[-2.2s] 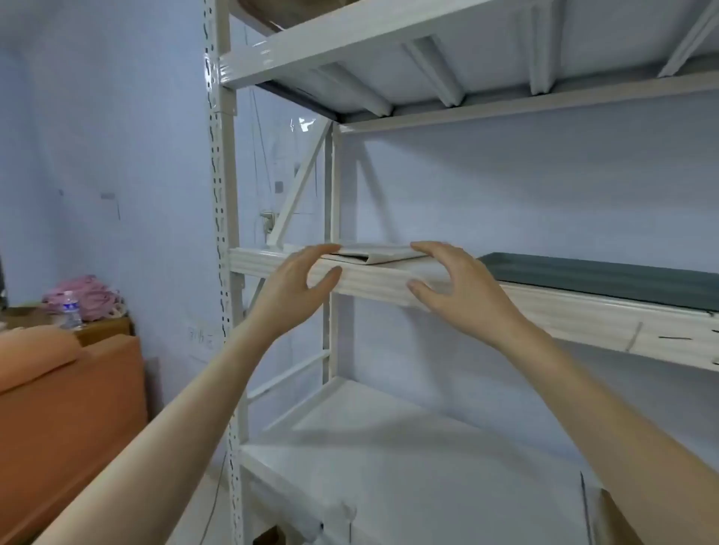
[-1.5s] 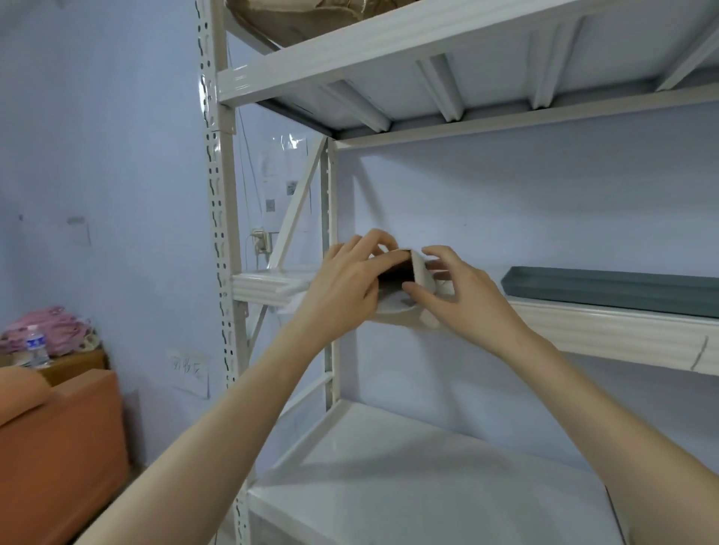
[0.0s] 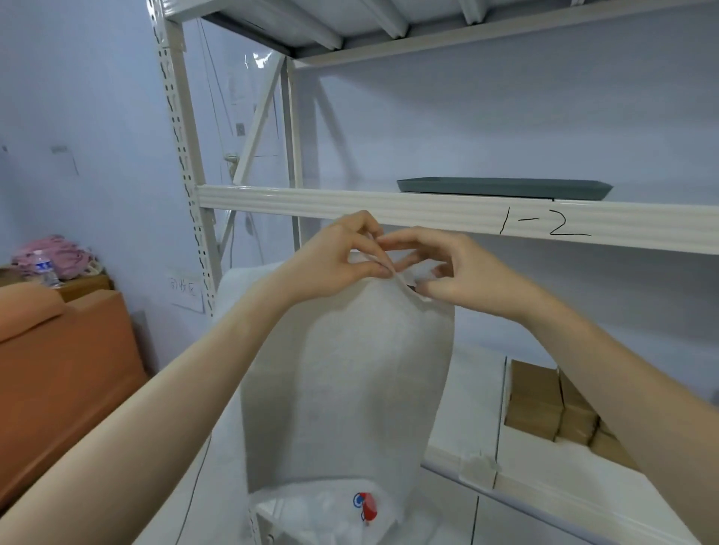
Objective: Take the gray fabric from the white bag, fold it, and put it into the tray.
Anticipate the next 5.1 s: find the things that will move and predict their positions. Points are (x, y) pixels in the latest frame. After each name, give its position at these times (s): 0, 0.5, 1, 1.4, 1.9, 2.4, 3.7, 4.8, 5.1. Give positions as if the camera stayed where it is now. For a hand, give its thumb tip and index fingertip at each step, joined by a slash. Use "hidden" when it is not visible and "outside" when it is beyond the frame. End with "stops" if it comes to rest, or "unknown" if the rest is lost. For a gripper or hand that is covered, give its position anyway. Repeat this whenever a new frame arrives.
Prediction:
gray and white fabric: (346, 376) (360, 373) (387, 391) (376, 395) (348, 397) (348, 427) (438, 389) (425, 366) (416, 345)
left hand: (389, 271)/(398, 270) (345, 259)/(347, 269) (396, 313)/(393, 280) (362, 271)/(348, 276) (343, 265)/(365, 278) (337, 253)/(330, 259) (403, 300)/(389, 296) (390, 282)/(423, 288) (420, 265)/(417, 272)
right hand: (421, 282)/(374, 242) (410, 311)/(420, 308) (435, 293)/(463, 288) (452, 287)/(471, 284) (417, 273)/(405, 273) (387, 339)/(387, 330) (437, 307)/(465, 325) (403, 290)/(433, 311) (436, 309)/(451, 307)

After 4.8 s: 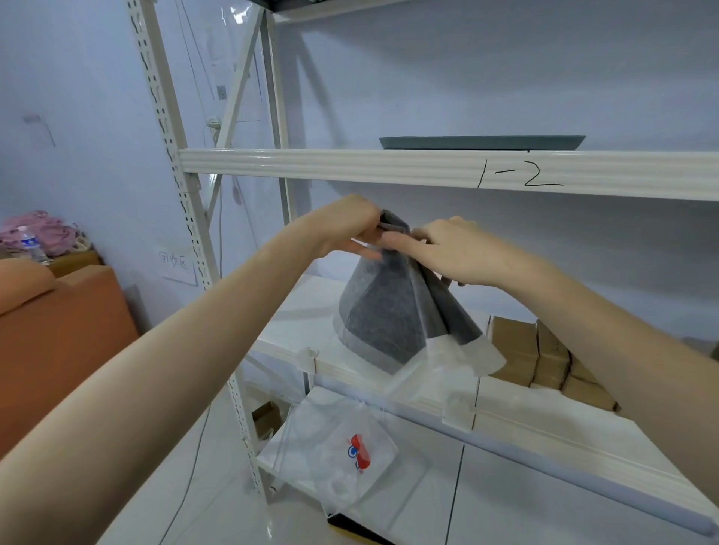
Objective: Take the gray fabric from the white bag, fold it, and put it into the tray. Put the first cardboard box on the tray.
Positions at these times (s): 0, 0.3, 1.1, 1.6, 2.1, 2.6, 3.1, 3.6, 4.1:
gray and white fabric: (402, 309) (394, 291) (435, 278) (457, 146) (466, 65) (479, 112) (473, 131) (477, 135) (519, 134)
left hand: (369, 233)/(401, 238) (397, 215)/(395, 221) (411, 243)/(394, 249) (406, 99)/(407, 104) (423, 2)/(425, 7) (430, 114)/(433, 121) (434, 109)/(432, 146) (446, 121)/(453, 118) (524, 147)/(532, 103)
right hand: (379, 236)/(410, 260) (414, 257)/(427, 256) (460, 219)/(439, 169) (540, 93)/(556, 100) outside (545, 114)/(524, 126) (515, 116)/(505, 144) (514, 122)/(516, 135) (549, 160)/(554, 107)

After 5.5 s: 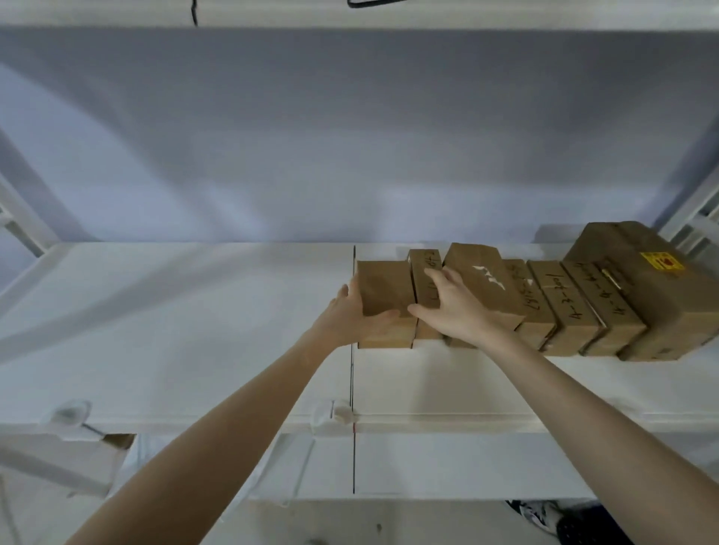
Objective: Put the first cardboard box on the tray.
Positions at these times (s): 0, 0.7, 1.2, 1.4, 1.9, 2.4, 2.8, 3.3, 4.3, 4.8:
plain cardboard box: (385, 301) (379, 305) (380, 297) (374, 311) (387, 339) (390, 295) (403, 273) (408, 255) (283, 132) hidden
left hand: (402, 312)/(365, 274) (384, 329)/(357, 279) (370, 297)/(366, 276) (361, 286)/(362, 277) (332, 292)/(342, 301) (349, 345)/(345, 264) (369, 341)/(343, 198) (267, 404)/(266, 176) unknown
right hand: (408, 305)/(424, 266) (397, 317)/(409, 282) (366, 335)/(359, 281) (371, 340)/(351, 274) (388, 365)/(378, 277) (409, 346)/(413, 244) (431, 331)/(457, 226) (443, 342)/(517, 163) unknown

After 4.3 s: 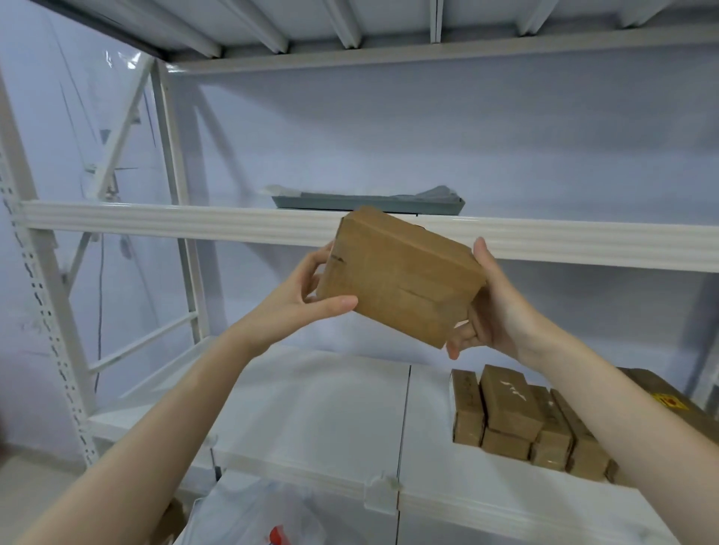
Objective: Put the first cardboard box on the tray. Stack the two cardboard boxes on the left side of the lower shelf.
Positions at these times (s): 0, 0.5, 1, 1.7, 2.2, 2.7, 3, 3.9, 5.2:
plain cardboard box: (402, 278) (379, 184) (367, 130) (375, 181) stops
pair of cardboard boxes, one with a white tear: (495, 403) (495, 403) (495, 403) (495, 403) (495, 403) (495, 403) (495, 403) (489, 378) (465, 343)
left hand: (358, 307)/(352, 262) (345, 206)/(322, 174) (342, 148)/(323, 119) (329, 184)/(330, 159) (349, 203)/(342, 173) (400, 343)/(397, 325) (424, 372)/(417, 357) (490, 402)/(463, 382) (457, 347)/(434, 350)
right hand: (473, 237)/(414, 272) (448, 177)/(412, 192) (410, 128)/(409, 109) (431, 185)/(418, 171) (428, 197)/(431, 149) (448, 338)/(436, 317) (482, 379)/(485, 358) (485, 400)/(508, 374) (470, 341)/(462, 347)

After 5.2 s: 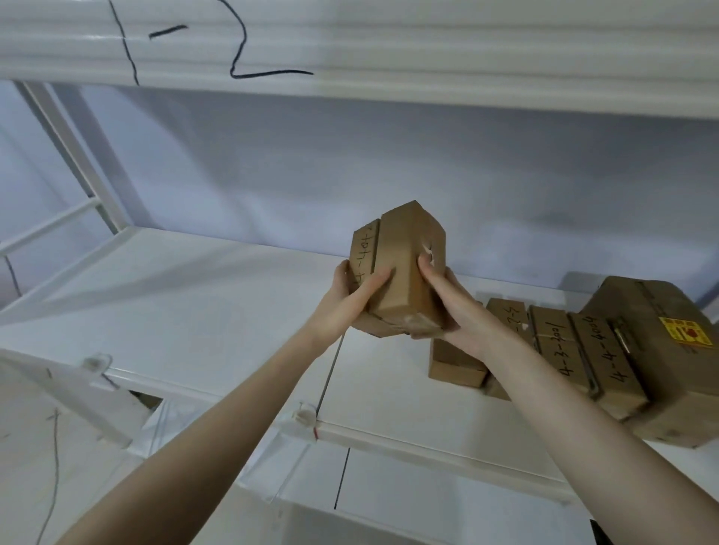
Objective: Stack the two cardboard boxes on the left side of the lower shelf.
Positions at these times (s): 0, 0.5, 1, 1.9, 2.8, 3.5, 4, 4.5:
pair of cardboard boxes, one with a white tear: (397, 270) (285, 268) (121, 261) (76, 266) (69, 263) stops
left hand: (393, 269)/(371, 264) (256, 259)/(255, 256) (67, 239)/(104, 243) (28, 248)/(55, 254) outside/(18, 216) (116, 189)/(148, 187) (324, 238)/(333, 234) (442, 325)/(422, 315)
right hand: (418, 257)/(413, 259) (305, 262)/(293, 266) (121, 245)/(109, 258) (54, 250)/(76, 253) (66, 232)/(103, 240) (192, 199)/(218, 207) (394, 235)/(404, 237) (499, 322)/(510, 308)

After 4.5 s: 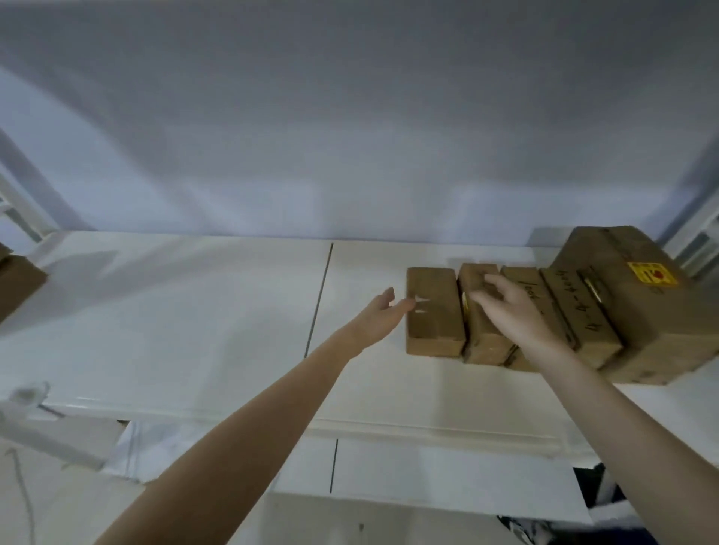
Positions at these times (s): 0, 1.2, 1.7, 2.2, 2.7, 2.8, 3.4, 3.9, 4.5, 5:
pair of narrow numbered cardboard boxes: (460, 314) (363, 288) (199, 278) (82, 295) (88, 288) (85, 287) (75, 286) (53, 283) stops
left hand: (413, 297)/(391, 289) (351, 304)/(331, 275) (150, 294)/(132, 262) outside outside outside/(2, 281) outside (18, 272)/(25, 240) (230, 264)/(231, 237) (376, 253)/(377, 228)
right hand: (471, 286)/(480, 270) (363, 302)/(373, 271) (163, 293)/(185, 255) (4, 307)/(44, 266) (1, 302)/(54, 265) outside/(52, 265) outside/(35, 261) (27, 255)/(80, 229) (265, 242)/(287, 226) (434, 236)/(449, 221)

